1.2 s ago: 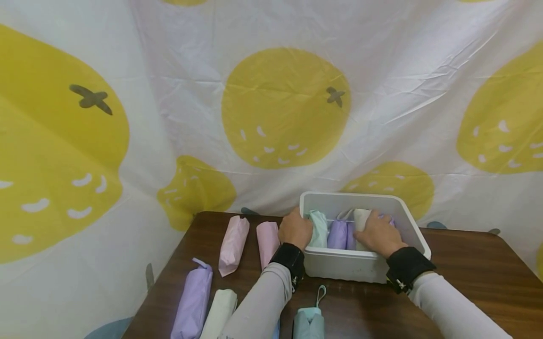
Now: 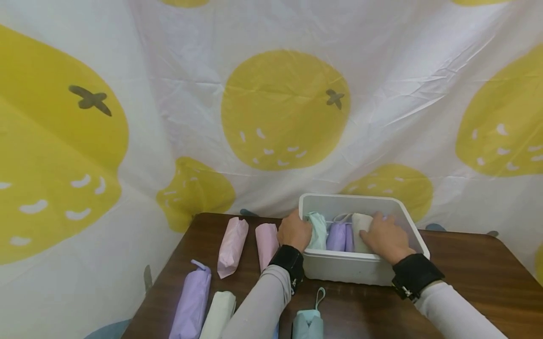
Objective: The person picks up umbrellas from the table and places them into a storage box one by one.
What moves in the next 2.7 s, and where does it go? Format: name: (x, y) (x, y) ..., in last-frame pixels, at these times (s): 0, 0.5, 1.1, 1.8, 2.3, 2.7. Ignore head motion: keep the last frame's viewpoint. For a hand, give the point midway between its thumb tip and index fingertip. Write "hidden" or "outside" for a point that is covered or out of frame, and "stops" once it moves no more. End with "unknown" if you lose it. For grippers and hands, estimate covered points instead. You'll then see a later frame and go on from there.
right hand: (359, 224) (378, 214) (390, 217) (400, 221) stops

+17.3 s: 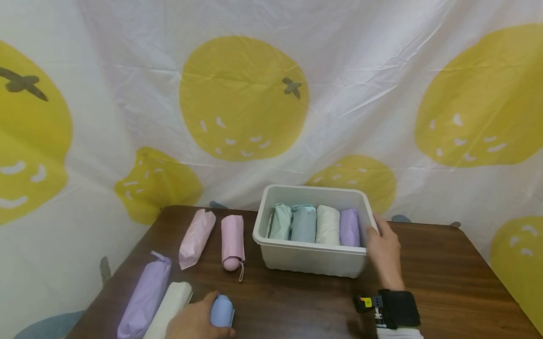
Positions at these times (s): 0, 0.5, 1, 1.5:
blue folded umbrella: (221, 320) (223, 318) (232, 308) hidden
left hand: (225, 302) (227, 297) (235, 273) unknown

